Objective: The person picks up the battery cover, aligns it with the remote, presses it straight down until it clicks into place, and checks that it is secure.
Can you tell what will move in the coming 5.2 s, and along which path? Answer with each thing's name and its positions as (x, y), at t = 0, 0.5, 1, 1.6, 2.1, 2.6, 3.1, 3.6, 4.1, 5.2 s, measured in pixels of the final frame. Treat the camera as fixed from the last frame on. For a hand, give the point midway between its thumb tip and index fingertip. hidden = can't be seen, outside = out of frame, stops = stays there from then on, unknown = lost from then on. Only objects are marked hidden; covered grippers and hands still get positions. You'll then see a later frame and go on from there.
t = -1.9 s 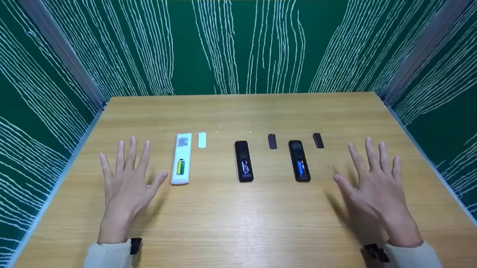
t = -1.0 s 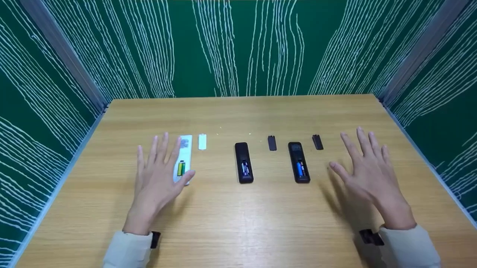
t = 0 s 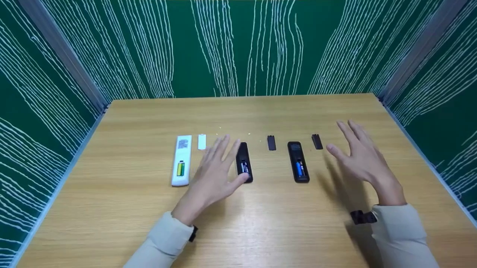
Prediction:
left hand: (253, 155) (279, 160) (294, 164) (303, 164) stops
right hand: (343, 131) (338, 126) (335, 125) (330, 125) (327, 128) stops

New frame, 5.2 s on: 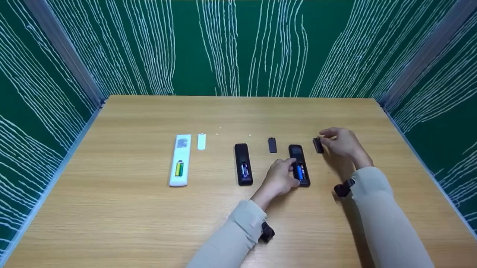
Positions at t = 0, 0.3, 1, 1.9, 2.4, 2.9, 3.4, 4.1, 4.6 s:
black battery cover: (318, 145) (318, 145) (318, 146) (319, 146) (318, 145) (318, 145) (314, 146) (311, 154) (309, 159)
right hand: (330, 134) (327, 135) (326, 137) (329, 138) (329, 136) (329, 136) (325, 138) (321, 147) (319, 151)

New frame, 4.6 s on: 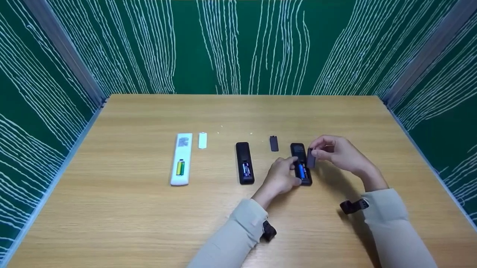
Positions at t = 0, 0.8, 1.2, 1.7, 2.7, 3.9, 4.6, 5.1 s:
black battery cover: (311, 158) (308, 163) (306, 165) (305, 167) (304, 169) stops
right hand: (321, 149) (317, 154) (315, 157) (314, 159) (314, 160) stops

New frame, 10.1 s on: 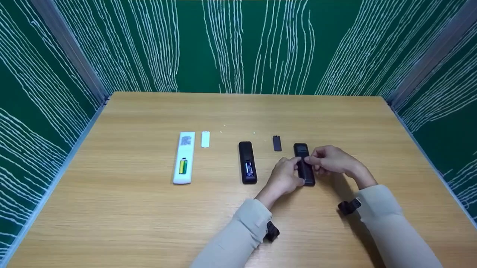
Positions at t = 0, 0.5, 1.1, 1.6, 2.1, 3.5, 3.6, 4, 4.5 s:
right hand: (319, 161) (319, 164) (319, 165) (320, 171) (323, 177) (321, 167) (321, 168) (321, 173) (322, 173)

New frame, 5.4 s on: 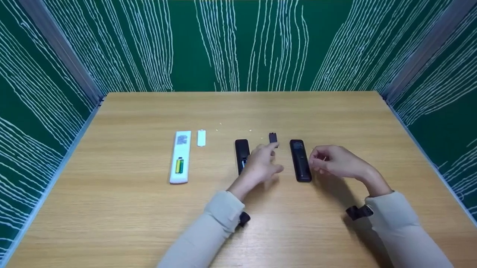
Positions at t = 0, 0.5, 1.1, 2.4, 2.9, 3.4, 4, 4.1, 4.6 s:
left hand: (291, 153) (266, 147) (255, 147) (255, 149) (254, 157) (252, 160) stops
right hand: (319, 162) (320, 158) (316, 148) (294, 131) (290, 132) (290, 132) (285, 130) stops

